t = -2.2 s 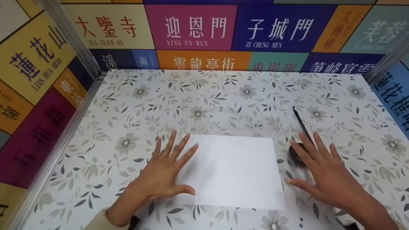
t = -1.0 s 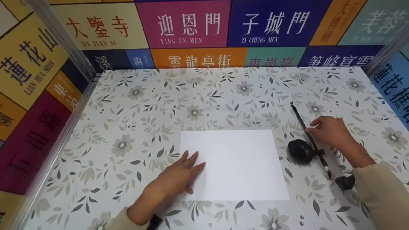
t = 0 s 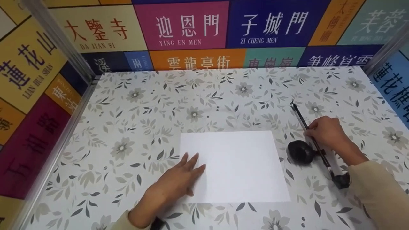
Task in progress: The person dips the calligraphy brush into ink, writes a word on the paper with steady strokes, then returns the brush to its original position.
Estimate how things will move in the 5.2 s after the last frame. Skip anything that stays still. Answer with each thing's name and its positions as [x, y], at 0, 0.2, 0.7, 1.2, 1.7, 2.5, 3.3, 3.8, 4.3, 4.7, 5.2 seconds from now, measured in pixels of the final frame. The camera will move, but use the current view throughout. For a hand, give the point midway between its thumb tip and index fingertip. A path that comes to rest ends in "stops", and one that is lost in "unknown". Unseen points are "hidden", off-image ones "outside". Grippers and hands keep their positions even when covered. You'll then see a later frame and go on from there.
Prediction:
black calligraphy brush: [313, 139] [321, 128] [360, 99] [341, 121] [340, 122] [260, 104] [220, 110] [220, 112] [217, 113] [215, 115] [210, 121]
left hand: [203, 176] [203, 177] [206, 178] [207, 179] [207, 181] [211, 179] [211, 179] unknown
right hand: [310, 127] [320, 118] [361, 99] [338, 121] [338, 121] [264, 100] [226, 107] [225, 108] [223, 111] [221, 113] [216, 119]

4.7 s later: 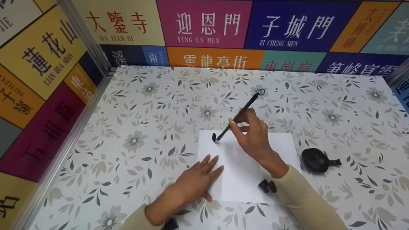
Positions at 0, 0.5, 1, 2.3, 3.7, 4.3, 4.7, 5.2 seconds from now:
black calligraphy brush: [238, 117] [233, 122] [242, 116] [241, 116] [241, 120] [243, 119] [245, 116] [246, 115]
right hand: [238, 115] [232, 120] [240, 114] [241, 114] [241, 119] [244, 115] [246, 114] [246, 113]

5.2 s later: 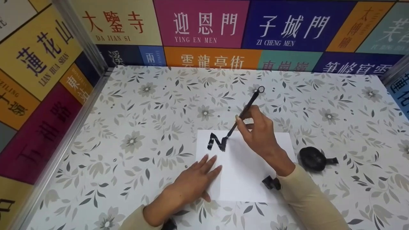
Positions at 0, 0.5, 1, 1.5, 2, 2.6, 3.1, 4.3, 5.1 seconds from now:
black calligraphy brush: [243, 114] [245, 113] [253, 110] [256, 115] [254, 116] [253, 117] [252, 119] [253, 120] [257, 115]
right hand: [244, 112] [245, 111] [254, 109] [257, 112] [255, 114] [253, 116] [253, 118] [254, 118] [259, 113]

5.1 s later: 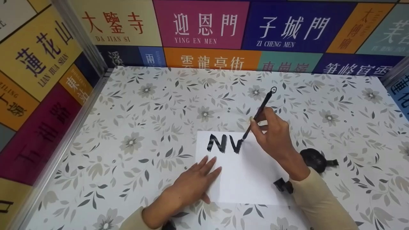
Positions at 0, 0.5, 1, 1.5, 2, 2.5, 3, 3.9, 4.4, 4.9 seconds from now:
black calligraphy brush: [257, 117] [259, 115] [269, 111] [273, 115] [270, 117] [269, 117] [269, 119] [268, 122] [283, 111] [280, 112]
right hand: [259, 114] [260, 112] [270, 110] [273, 113] [270, 115] [269, 116] [270, 117] [269, 121] [284, 110] [279, 110]

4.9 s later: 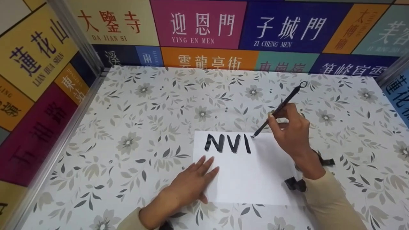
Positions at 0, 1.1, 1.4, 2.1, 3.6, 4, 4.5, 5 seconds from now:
right hand: [277, 110] [273, 113] [273, 115] [273, 117] [277, 110] [277, 110] [278, 112] [275, 114]

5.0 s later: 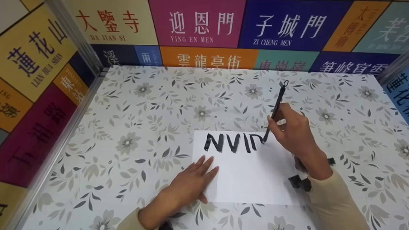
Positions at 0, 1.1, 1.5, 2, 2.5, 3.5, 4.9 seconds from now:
black calligraphy brush: [274, 114] [265, 120] [266, 121] [300, 116] [293, 118] [293, 118] [304, 117]
right hand: [275, 114] [266, 121] [267, 121] [298, 115] [294, 117] [292, 118] [303, 117]

